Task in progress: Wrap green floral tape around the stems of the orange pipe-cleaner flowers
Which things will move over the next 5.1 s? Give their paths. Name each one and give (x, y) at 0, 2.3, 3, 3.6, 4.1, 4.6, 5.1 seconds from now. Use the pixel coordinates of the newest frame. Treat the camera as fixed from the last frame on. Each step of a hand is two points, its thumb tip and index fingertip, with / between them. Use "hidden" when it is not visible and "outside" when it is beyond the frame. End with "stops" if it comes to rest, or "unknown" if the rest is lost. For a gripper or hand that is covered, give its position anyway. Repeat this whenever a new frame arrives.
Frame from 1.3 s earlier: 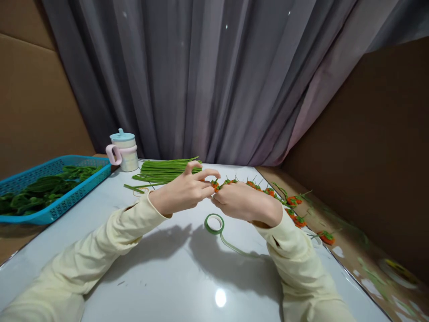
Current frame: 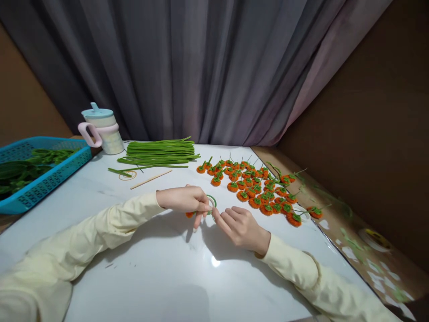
green floral tape roll: (210, 203) (210, 203) (202, 199) (186, 191) stops
orange pipe-cleaner flower with green stem: (190, 214) (214, 181) (211, 187) stops
left hand: (215, 210)/(205, 221) (224, 180)/(226, 171) (202, 219)/(210, 210) (216, 217)/(210, 215) (204, 215)/(201, 220) (202, 222)/(201, 225) (203, 220)/(200, 227)
right hand: (220, 218)/(212, 213) (323, 302)/(322, 274) (325, 302)/(314, 273) (316, 279)/(295, 264) (210, 227)/(211, 228) (205, 224)/(205, 228) (206, 220)/(205, 231)

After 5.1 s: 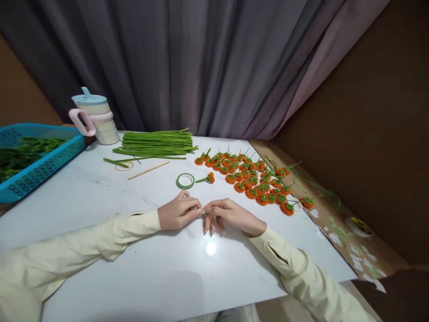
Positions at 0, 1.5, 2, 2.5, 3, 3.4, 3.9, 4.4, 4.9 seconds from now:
left hand: (202, 209)/(199, 216) (201, 218)/(199, 224) (201, 215)/(200, 219) (201, 216)/(199, 218) (202, 215)/(199, 218) (202, 218)/(200, 222) (202, 217)/(201, 219) (202, 215)/(198, 220) (202, 212)/(199, 218)
right hand: (206, 209)/(204, 220) (208, 223)/(202, 227) (207, 218)/(208, 220) (210, 215)/(204, 210) (208, 216)/(206, 215) (208, 212)/(205, 211) (212, 217)/(203, 216) (207, 218)/(203, 218) (208, 207)/(204, 213)

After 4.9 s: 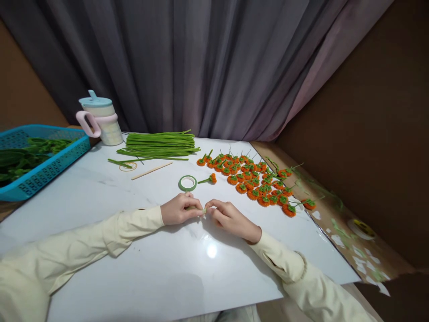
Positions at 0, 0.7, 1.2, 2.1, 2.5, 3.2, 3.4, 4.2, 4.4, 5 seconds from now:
right hand: (210, 208)/(206, 213) (212, 215)/(206, 213) (211, 214)/(207, 212) (213, 211)/(209, 213) (213, 204)/(211, 208) (212, 212)/(207, 210) (212, 212)/(206, 210) (210, 214)/(205, 217) (211, 216)/(206, 217) (212, 219)/(205, 220)

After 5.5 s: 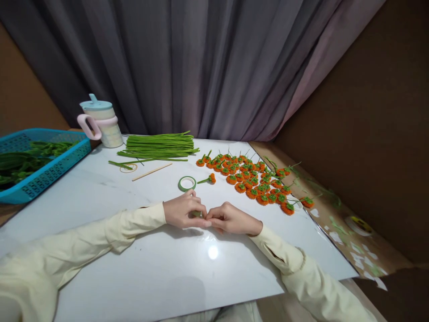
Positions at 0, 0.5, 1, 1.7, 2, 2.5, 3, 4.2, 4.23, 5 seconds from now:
left hand: (209, 225)/(204, 223) (211, 224)/(201, 226) (207, 217)/(198, 221) (203, 218)/(195, 222) (201, 217)/(198, 223) (200, 211)/(196, 216) (199, 207)/(191, 211) (197, 205)/(194, 208) stops
right hand: (205, 222)/(210, 231) (208, 225)/(209, 229) (205, 224)/(208, 225) (200, 225)/(206, 227) (201, 225)/(203, 228) (201, 216)/(200, 222) (201, 211)/(201, 217) (198, 208)/(203, 216) (197, 208)/(203, 216) (198, 207)/(210, 219)

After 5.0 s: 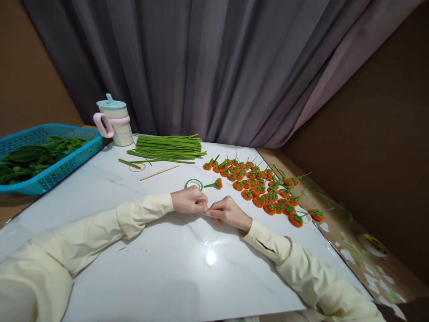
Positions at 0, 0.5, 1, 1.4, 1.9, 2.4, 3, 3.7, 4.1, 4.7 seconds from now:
left hand: (203, 209)/(201, 213) (204, 207)/(206, 205) (219, 204)/(212, 208) (216, 205)/(208, 205) (208, 216)/(207, 219) (209, 217)/(205, 223) (210, 224)/(205, 229) (210, 223)/(201, 228) (210, 225)/(203, 231) (207, 216)/(201, 219)
right hand: (204, 212)/(216, 225) (211, 210)/(211, 215) (220, 209)/(209, 200) (222, 201)/(214, 189) (210, 217)/(212, 220) (212, 223)/(209, 225) (210, 233)/(211, 235) (210, 232)/(213, 235) (212, 232)/(216, 234) (213, 219)/(220, 227)

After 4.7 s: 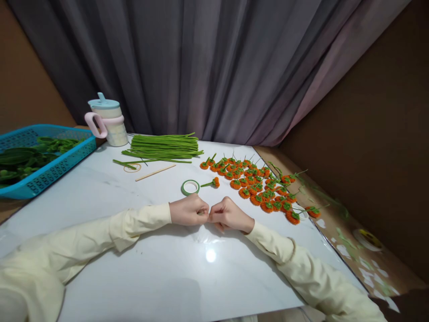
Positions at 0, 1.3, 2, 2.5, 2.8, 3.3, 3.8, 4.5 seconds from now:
green floral tape roll: (190, 188) (190, 188) (190, 188) (190, 188) (190, 188) (195, 191) (198, 195) (208, 213)
left hand: (204, 216)/(197, 219) (208, 192)/(207, 208) (212, 195)/(204, 209) unknown
right hand: (210, 219)/(217, 226) (330, 283)/(317, 280) (379, 291)/(383, 308) (368, 287)/(374, 314) (381, 296)/outside outside/(406, 321) (219, 203)/(213, 186) (211, 161)/(205, 168)

